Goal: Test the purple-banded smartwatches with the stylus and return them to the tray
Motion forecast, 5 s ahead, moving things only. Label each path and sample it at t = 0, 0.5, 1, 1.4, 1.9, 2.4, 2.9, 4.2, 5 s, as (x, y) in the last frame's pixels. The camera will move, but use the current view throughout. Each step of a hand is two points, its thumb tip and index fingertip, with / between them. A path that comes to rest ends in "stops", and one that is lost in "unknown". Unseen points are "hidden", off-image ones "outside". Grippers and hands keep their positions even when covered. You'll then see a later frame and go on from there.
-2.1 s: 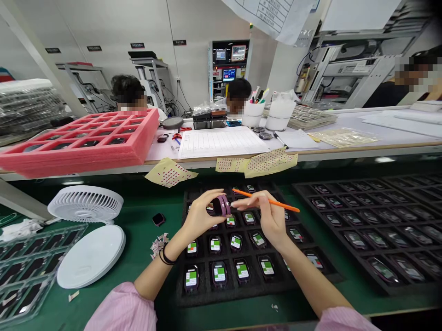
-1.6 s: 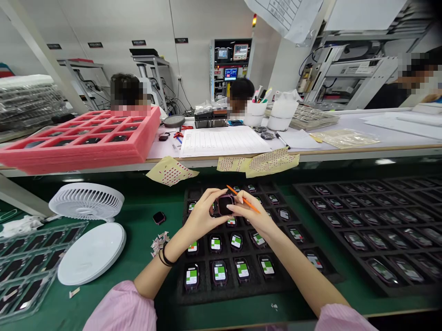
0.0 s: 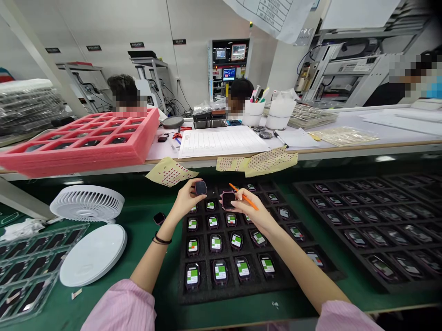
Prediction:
orange stylus: (244, 197) (216, 182) (246, 180) (252, 182) hidden hidden hidden (246, 188) (246, 189)
purple smartwatch: (200, 188) (191, 192) hidden hidden hidden hidden hidden (195, 192) hidden
purple smartwatch: (229, 200) (210, 189) (210, 191) hidden hidden hidden hidden hidden hidden
purple smartwatch: hidden hidden (222, 191) (235, 188) (234, 182) (224, 194) (224, 201) (222, 200) (219, 193)
purple smartwatch: hidden (236, 189) (236, 189) (250, 185) (249, 182) (245, 187) (241, 192) stops
left hand: (205, 195)/(202, 181) (196, 197)/(195, 190) (210, 195)/(210, 196) (236, 189)/(234, 184) (239, 187)/(234, 180) (228, 195)/(226, 188) (224, 195)/(227, 193) (224, 196)/(225, 193) (222, 204)/(222, 183)
right hand: (233, 202)/(242, 202) (207, 185)/(209, 184) (240, 183)/(242, 182) (246, 183)/(248, 180) (242, 178)/(243, 177) (242, 184)/(243, 181) (240, 185)/(239, 186) (239, 191)/(238, 185) (242, 188)/(239, 185)

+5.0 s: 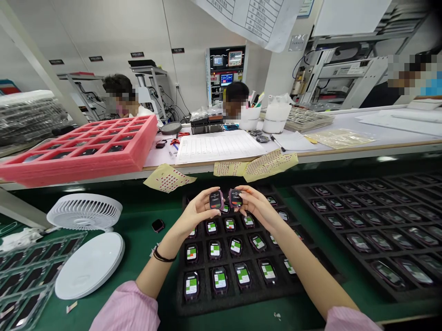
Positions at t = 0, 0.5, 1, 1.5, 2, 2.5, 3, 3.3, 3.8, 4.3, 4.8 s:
purple smartwatch: (215, 200) (214, 199) (214, 200) (215, 200) (216, 201) (215, 203) (217, 208) stops
left hand: (219, 211)/(219, 189) (219, 200)/(217, 191) (216, 198)/(218, 192) (218, 201)/(218, 192) (219, 202)/(219, 193) (219, 202)/(219, 196) (219, 201)/(222, 200) (224, 210)/(223, 196) (219, 201)/(223, 198) stops
right hand: (239, 194)/(236, 190) (233, 204)/(233, 192) (234, 199)/(235, 192) (234, 202)/(234, 191) (235, 198)/(235, 192) (234, 199)/(234, 193) (235, 197)/(236, 197) (233, 204)/(234, 193) (235, 197)/(237, 196) (233, 205)/(235, 194) (238, 193)/(236, 194)

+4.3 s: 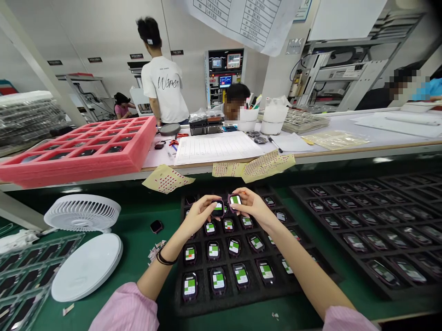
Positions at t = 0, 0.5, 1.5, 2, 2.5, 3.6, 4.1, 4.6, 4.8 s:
purple smartwatch: (217, 207) (216, 207) (216, 205) (215, 204) (215, 208) (213, 206) (214, 204) (208, 206) (208, 207)
left hand: (218, 203)/(221, 199) (218, 203)/(220, 199) (218, 203)/(219, 197) (217, 204)/(218, 196) (217, 203)/(219, 200) (216, 200)/(218, 199) (221, 210)/(218, 199) (215, 200)/(213, 202) (214, 198)/(212, 201)
right hand: (231, 205)/(233, 195) (236, 193)/(234, 195) (232, 205)/(234, 194) (235, 197)/(235, 193) stops

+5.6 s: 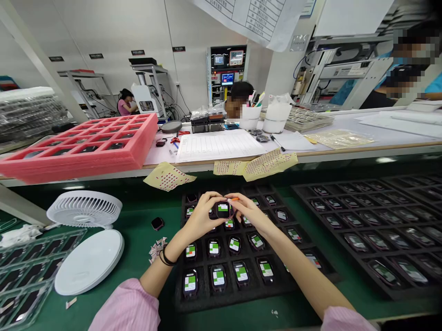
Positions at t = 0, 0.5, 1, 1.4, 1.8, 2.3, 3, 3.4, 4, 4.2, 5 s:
orange stylus: (235, 200) (235, 208) (236, 209) (239, 203) (267, 203) (267, 206) (272, 212) (272, 214) (244, 214) (248, 211) (251, 208)
purple smartwatch: (222, 210) (220, 214) (223, 217) (220, 215) (219, 210) (220, 211) (223, 216) (224, 217) (217, 214) (214, 212) (215, 198)
left hand: (226, 217)/(227, 201) (227, 221)/(230, 202) (227, 224)/(233, 205) (225, 221)/(231, 202) (223, 219)/(226, 198) (224, 220)/(227, 199) (229, 226)/(231, 204) (229, 226)/(231, 205) (225, 218)/(229, 198) (230, 221)/(228, 193) (221, 208)/(214, 189)
right hand: (228, 202)/(224, 198) (228, 213)/(221, 204) (229, 220)/(220, 205) (229, 212)/(225, 199) (274, 195)/(254, 209) (271, 199)/(254, 214) (256, 206)/(241, 219) (253, 206)/(240, 221) (222, 216)/(238, 211) (227, 210)/(242, 209) (235, 201)/(245, 206)

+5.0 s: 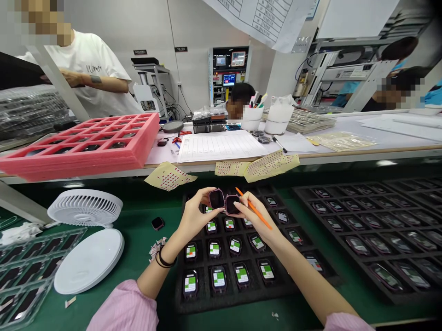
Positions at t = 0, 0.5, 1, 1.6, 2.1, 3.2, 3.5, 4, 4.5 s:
orange stylus: (253, 209) (254, 209) (252, 201) (241, 192) (223, 197) (208, 204) (208, 207) (227, 202) (237, 201)
purple smartwatch: (233, 204) (234, 203) (240, 196) (237, 193) hidden (237, 194) (237, 194) hidden hidden
purple smartwatch: hidden hidden hidden hidden (190, 209) (189, 205) (190, 204) (203, 195) (214, 206)
purple smartwatch: hidden hidden (209, 210) (209, 210) (209, 210) (206, 211) (206, 210) (223, 198) (228, 205)
left hand: (223, 209)/(216, 190) (221, 208)/(215, 189) (216, 200)/(213, 184) (215, 196)/(213, 192) (191, 212)/(193, 212) (194, 211)/(189, 201) (196, 211)/(191, 200) (208, 203)/(204, 187) (214, 200)/(216, 198)
right hand: (237, 202)/(247, 207) (234, 210)/(248, 207) (238, 197)/(246, 199) (235, 190)/(237, 191) (219, 200)/(219, 200) (205, 205)/(202, 206) (204, 220)/(201, 206) (222, 198)/(217, 190) (230, 199)/(223, 197)

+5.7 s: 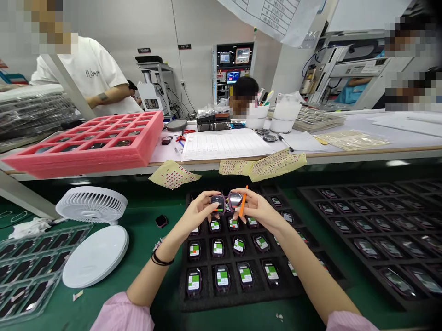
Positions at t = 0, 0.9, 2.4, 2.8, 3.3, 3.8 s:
right hand: (236, 209)/(231, 193) (235, 205)/(230, 193) (235, 199)/(232, 198) (234, 202)/(231, 196) (236, 199)/(231, 196) (236, 197)/(231, 196)

